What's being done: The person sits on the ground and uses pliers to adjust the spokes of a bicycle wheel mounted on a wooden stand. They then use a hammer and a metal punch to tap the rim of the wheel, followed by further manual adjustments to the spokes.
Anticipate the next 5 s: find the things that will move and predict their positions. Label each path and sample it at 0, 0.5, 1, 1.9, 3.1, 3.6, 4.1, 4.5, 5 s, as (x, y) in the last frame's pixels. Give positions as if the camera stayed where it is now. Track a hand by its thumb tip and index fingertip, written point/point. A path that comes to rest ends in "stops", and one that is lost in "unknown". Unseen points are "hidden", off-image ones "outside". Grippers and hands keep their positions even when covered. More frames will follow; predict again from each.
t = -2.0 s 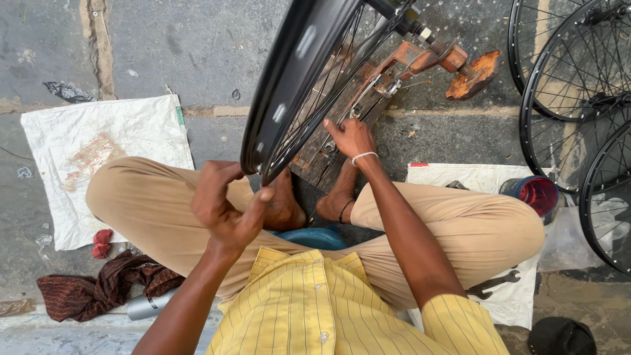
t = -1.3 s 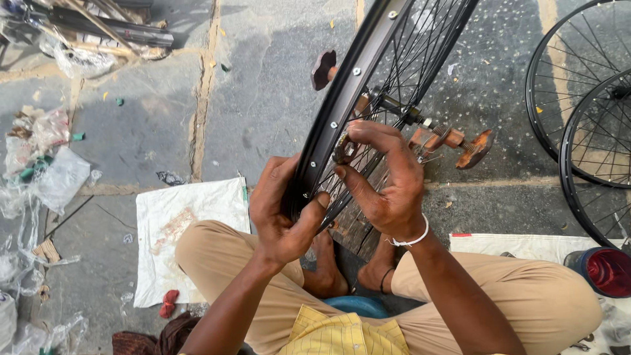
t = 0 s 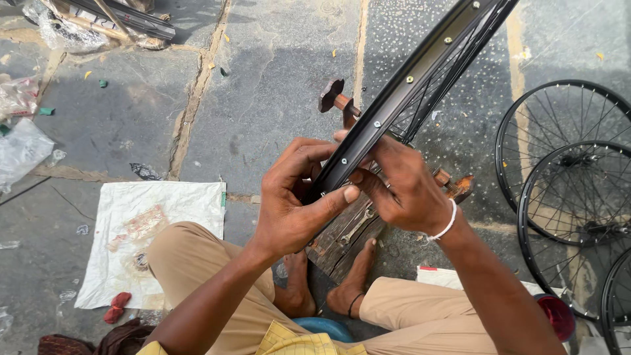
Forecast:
black spoked bicycle wheel: (404, 104) (402, 110) (402, 105) (390, 111) (390, 110) (386, 111) (378, 120) (354, 125) (367, 113)
small round metal spoke key: hidden hidden (365, 177) hidden (353, 186) (351, 182) (350, 178) (348, 175) hidden
left hand: (355, 195)/(345, 148) (351, 207)/(345, 149) (351, 203)/(336, 158) (336, 203)/(318, 158) (343, 201)/(328, 155) (347, 196)/(337, 155) (356, 168)/(342, 118) (318, 200)/(300, 142) (326, 201)/(314, 153)
right hand: (359, 175)/(360, 146) (341, 194)/(355, 172) (342, 168)/(352, 148) (350, 183)/(348, 148) (325, 182)/(358, 168) (351, 181)/(341, 155) (380, 142)/(377, 129) (349, 184)/(366, 166) (328, 176)/(328, 145)

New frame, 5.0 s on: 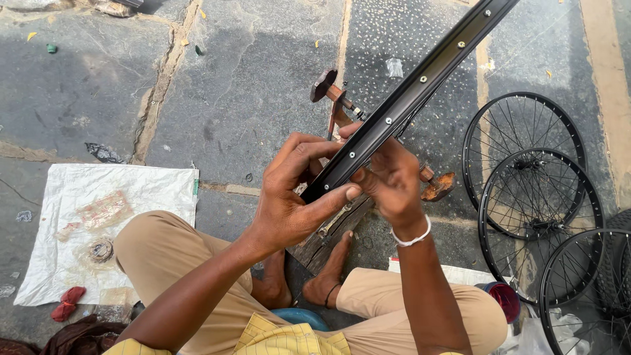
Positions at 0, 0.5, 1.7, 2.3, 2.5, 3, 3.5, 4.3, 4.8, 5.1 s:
black spoked bicycle wheel: (402, 106) (411, 108) (424, 104) (422, 107) (421, 109) (366, 140) (330, 173) (323, 179) (330, 178) (347, 160)
small round metal spoke key: hidden hidden (389, 166) (417, 171) (424, 172) (440, 174) (341, 231) (332, 227) stops
left hand: (355, 192)/(343, 143) (363, 196)/(363, 137) (375, 187)/(361, 139) (382, 181)/(365, 126) (386, 176)/(369, 121) (298, 174)/(308, 156) (259, 205)/(267, 212) (288, 217)/(287, 217) (309, 219)/(302, 221) (318, 188)/(305, 172)
right hand: (354, 167)/(353, 136) (352, 179)/(373, 160) (358, 159)/(378, 134) (395, 146)/(380, 135) (397, 138)/(384, 129) (428, 186)/(429, 182) (338, 230)/(345, 234) (330, 202)/(342, 224) stops

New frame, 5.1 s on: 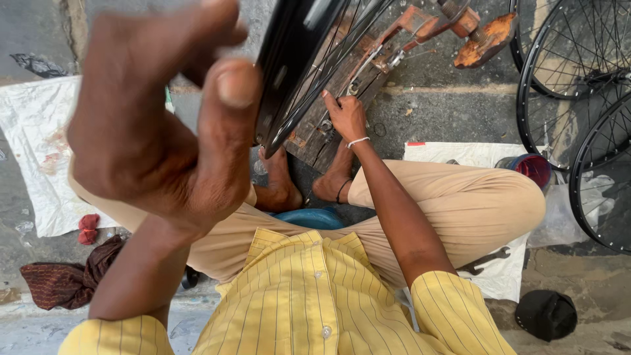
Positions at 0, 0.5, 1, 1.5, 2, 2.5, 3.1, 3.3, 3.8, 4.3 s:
black spoked bicycle wheel: (311, 59) (313, 63) (309, 70) (322, 66) (322, 66) outside outside outside outside outside
small round metal spoke key: (325, 125) (325, 125) (325, 125) (334, 135) (352, 155) (392, 156) (417, 143) (493, 104) (428, 165) hidden
left hand: (263, 127)/(232, 99) (302, 122)/(278, 95) (292, 150)/(289, 144) (254, 174)/(239, 152) (303, 185)/(265, 139) (347, 171)/(318, 89) (385, 185)/(343, 45) (380, 212)/(285, 80) (374, 170)/(337, 70) (376, 191)/(368, 40)
right hand: (323, 96)/(341, 121) (325, 97)/(342, 121) (325, 99)/(341, 125) (338, 96)/(354, 108) (347, 166)/(361, 136) (355, 131)/(345, 62) (377, 122)/(408, 68) (422, 103)/(464, 66) (365, 121)/(357, 40) (358, 139)/(385, 86)

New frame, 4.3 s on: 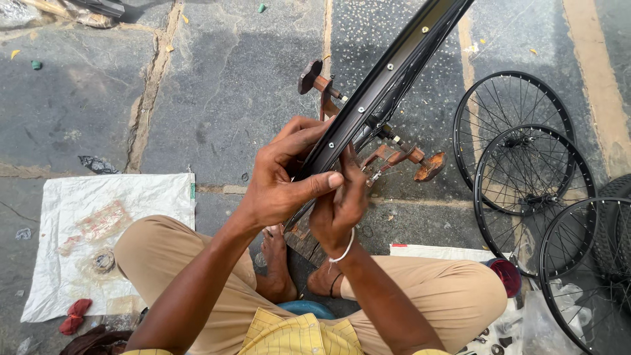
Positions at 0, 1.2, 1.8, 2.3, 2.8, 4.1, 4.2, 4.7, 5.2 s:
black spoked bicycle wheel: (380, 99) (383, 88) (344, 136) (362, 133) (359, 135) (347, 152) (347, 152) (338, 153) (341, 141)
small round metal spoke key: hidden hidden (360, 218) (336, 228) (323, 212) hidden hidden hidden (308, 209)
left hand: (338, 180)/(334, 124) (352, 169)/(331, 117) (258, 173)/(262, 178) (301, 189)/(282, 193) (300, 189)/(279, 194) (281, 225)/(274, 199) (281, 225)/(275, 201) (283, 225)/(276, 204) (278, 224)/(254, 191)
right hand: (333, 171)/(345, 149) (349, 149)/(354, 130) (355, 215)/(355, 216) (333, 229)/(336, 233) (312, 215)/(317, 212) (317, 210)/(316, 206) (317, 210)/(316, 206) (312, 208)/(311, 200) (301, 213)/(309, 199)

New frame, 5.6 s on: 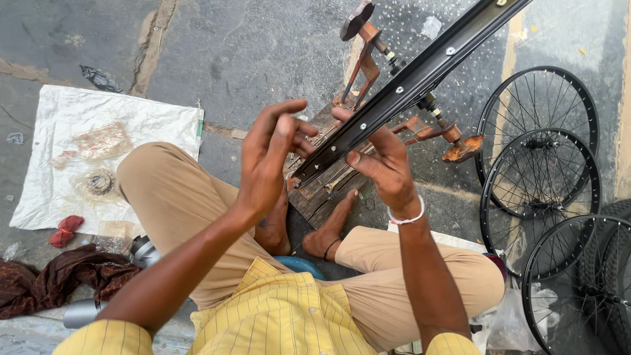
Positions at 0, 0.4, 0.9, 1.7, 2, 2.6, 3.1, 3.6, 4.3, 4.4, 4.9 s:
black spoked bicycle wheel: (404, 89) (407, 103) (356, 142) (378, 153) (396, 150) (353, 145) (365, 146) (367, 147) (351, 136) (347, 137) (349, 142)
small round metal spoke key: (344, 176) (356, 178) (329, 193) (343, 207) (365, 201) (319, 197) (324, 201) (335, 180) (327, 190) (328, 190) (328, 198)
left hand: (292, 126)/(302, 104) (339, 141)/(347, 153) (345, 207)/(323, 197) (356, 191)/(351, 188) (355, 183)/(369, 188) (331, 187)/(319, 186) (312, 189)/(328, 187) (333, 185)/(335, 172) (327, 195)/(324, 187) (328, 194)/(329, 190) (327, 197)/(336, 196)
right hand: (348, 160)/(338, 119) (352, 185)/(363, 163) (321, 204)/(330, 189) (313, 224)/(324, 204) (314, 224)/(329, 203) (321, 208)/(325, 191) (318, 209)/(328, 194) (317, 212)/(330, 203) (320, 211)/(334, 203) stops

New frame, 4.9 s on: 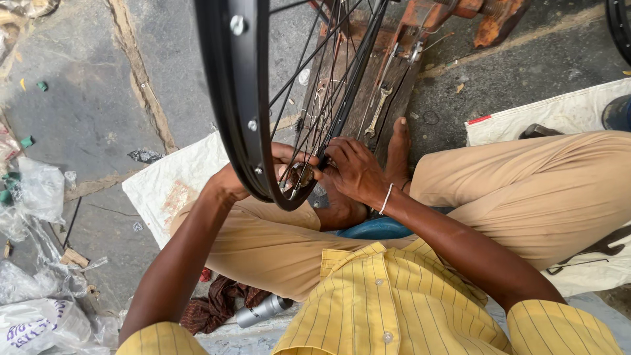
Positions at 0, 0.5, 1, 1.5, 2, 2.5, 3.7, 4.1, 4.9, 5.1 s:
black spoked bicycle wheel: (286, 94) (285, 85) (287, 75) (297, 75) (293, 77) (288, 75) (282, 80) (275, 84) (287, 79) (301, 77)
small round metal spoke key: (297, 175) (303, 164) (291, 180) (288, 177) (292, 165) (286, 166) (302, 154) (297, 163) (295, 179) (297, 171)
left hand: (290, 177)/(309, 162) (320, 172)/(305, 162) (306, 182)/(291, 173) (275, 170)/(293, 155) (297, 174)/(290, 164) (283, 170)/(279, 149) (295, 154)/(301, 145) (298, 167)/(299, 161) (312, 166)/(313, 161) (298, 162)/(311, 159)
right hand: (324, 170)/(328, 153) (330, 164)/(330, 148) (311, 186)/(317, 172) (308, 190)/(311, 178) (315, 176)/(319, 159) (321, 164)/(323, 152) (316, 171)/(320, 155) (311, 176)/(316, 161) (314, 178)/(318, 164) (313, 183)/(315, 169)

